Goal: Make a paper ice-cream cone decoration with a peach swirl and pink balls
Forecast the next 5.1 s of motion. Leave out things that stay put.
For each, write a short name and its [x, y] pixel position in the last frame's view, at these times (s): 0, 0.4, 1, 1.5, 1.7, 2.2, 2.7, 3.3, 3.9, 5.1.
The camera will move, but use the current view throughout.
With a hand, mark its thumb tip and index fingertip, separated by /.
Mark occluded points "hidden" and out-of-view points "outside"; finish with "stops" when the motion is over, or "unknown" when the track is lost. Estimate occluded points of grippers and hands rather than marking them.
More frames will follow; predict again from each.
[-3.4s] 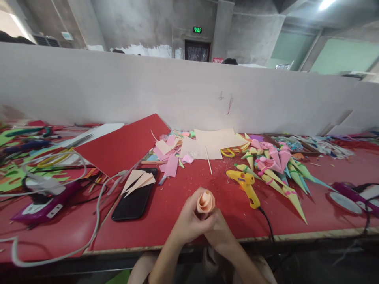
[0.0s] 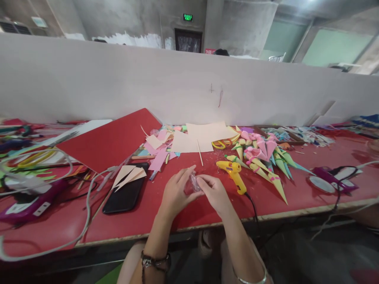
clear plastic bag of pink clay: [194, 183] [198, 189] [196, 191] [198, 176] [195, 181] [187, 179] [189, 186] [191, 197] stops
left hand: [203, 192]/[196, 167] [204, 197]/[198, 169] [198, 196]/[198, 175] [189, 186]/[189, 194] [189, 188]/[188, 195] [187, 187]/[189, 194] [192, 196]/[193, 203] [177, 180]/[186, 185] [177, 180]/[187, 184] [178, 183]/[183, 187]
right hand: [197, 178]/[191, 181] [198, 191]/[196, 189] [196, 196]/[197, 196] [197, 191]/[195, 195] [203, 188]/[201, 192] [199, 196]/[186, 185] [192, 203]/[182, 180] [188, 195]/[186, 189] [183, 200]/[181, 190] [184, 202]/[177, 190]

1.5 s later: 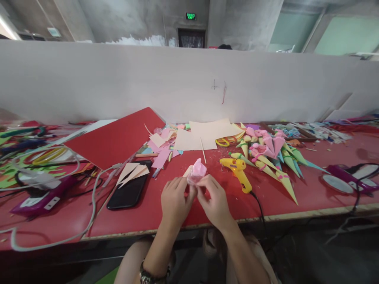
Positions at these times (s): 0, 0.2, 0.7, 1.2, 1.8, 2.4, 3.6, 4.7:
clear plastic bag of pink clay: [197, 172] [194, 177] [186, 175] [188, 182] [190, 193] [187, 194] [190, 195] [185, 198]
left hand: [190, 183]/[191, 191] [191, 185]/[190, 193] [188, 184]/[190, 191] [194, 193]/[195, 200] [178, 177]/[188, 182] [178, 177]/[189, 181] [179, 180]/[185, 184] [175, 176]/[180, 185]
right hand: [199, 188]/[196, 192] [205, 186]/[203, 189] [201, 193]/[187, 182] [193, 200]/[183, 177] [190, 193]/[187, 186] [184, 197]/[182, 187] [185, 199]/[178, 187] [185, 198]/[181, 202]

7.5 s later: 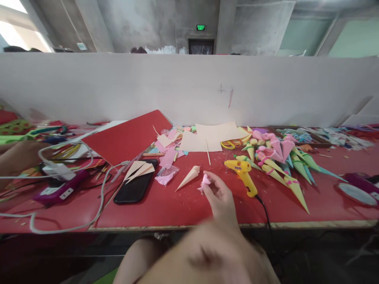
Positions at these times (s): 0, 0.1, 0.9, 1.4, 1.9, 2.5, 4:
pink clay ball: [205, 182] [211, 179] [208, 183] [206, 187] [202, 186] [204, 190] hidden
left hand: [206, 201]/[211, 198] [203, 181]/[203, 181] [201, 185]/[202, 189] [201, 184]/[201, 194] unknown
right hand: [205, 184]/[205, 174] [208, 182]/[209, 171] [207, 186]/[203, 177] [203, 188]/[199, 186] [202, 188]/[199, 182] [201, 192]/[199, 191] [211, 181]/[211, 181]

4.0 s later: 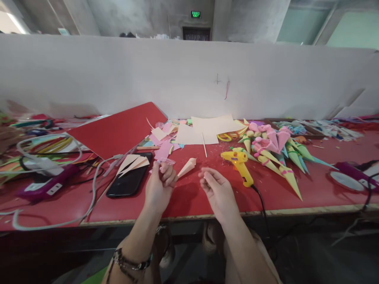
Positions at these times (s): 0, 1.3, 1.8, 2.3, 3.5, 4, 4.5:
pink clay ball: hidden [206, 175] [195, 173] [185, 171] hidden hidden hidden
left hand: [162, 159]/[166, 174] [170, 161]/[170, 161] [163, 160]/[163, 165] [187, 170]/[191, 165] [192, 173]/[206, 162] [185, 171]/[204, 160] [174, 169]/[193, 157]
right hand: [205, 173]/[205, 173] [207, 171]/[201, 170] [204, 173]/[203, 173] [192, 182]/[183, 169] [187, 187]/[194, 161] [188, 186]/[188, 162] [177, 195]/[177, 168]

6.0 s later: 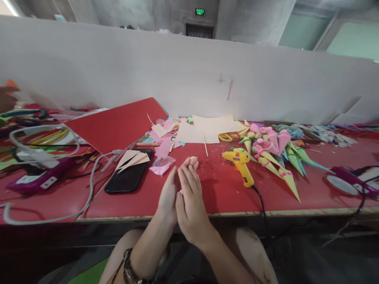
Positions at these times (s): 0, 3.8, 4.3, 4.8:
pink clay ball: [181, 192] [181, 200] hidden hidden
left hand: [180, 167]/[189, 156] [162, 168]/[187, 154] [180, 171]/[200, 160] unknown
right hand: [180, 195]/[178, 169] [173, 199]/[183, 166] [188, 187]/[196, 160] [180, 193]/[188, 162]

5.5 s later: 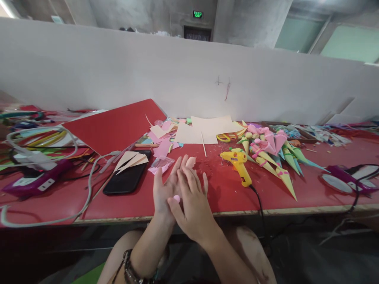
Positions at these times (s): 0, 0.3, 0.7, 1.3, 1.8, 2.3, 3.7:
peach paper cone with swirl: [190, 163] [190, 163] [190, 163] [190, 163] [190, 163] [190, 163] [199, 167]
pink clay ball: hidden hidden [193, 180] [207, 169] [205, 171] [204, 172] [218, 165]
pink clay ball: [176, 198] [180, 200] [185, 204] [195, 207] [187, 191] hidden hidden
left hand: [164, 167]/[182, 157] [166, 169]/[184, 159] [177, 171]/[195, 165] [190, 177]/[203, 176] [183, 171]/[190, 166] [178, 171]/[184, 168] [185, 175]/[182, 187]
right hand: [171, 198]/[177, 170] [171, 198]/[175, 173] [195, 182]/[187, 173] [208, 170]/[205, 166] [206, 173]/[202, 167] [202, 175]/[197, 168] [217, 168]/[215, 161]

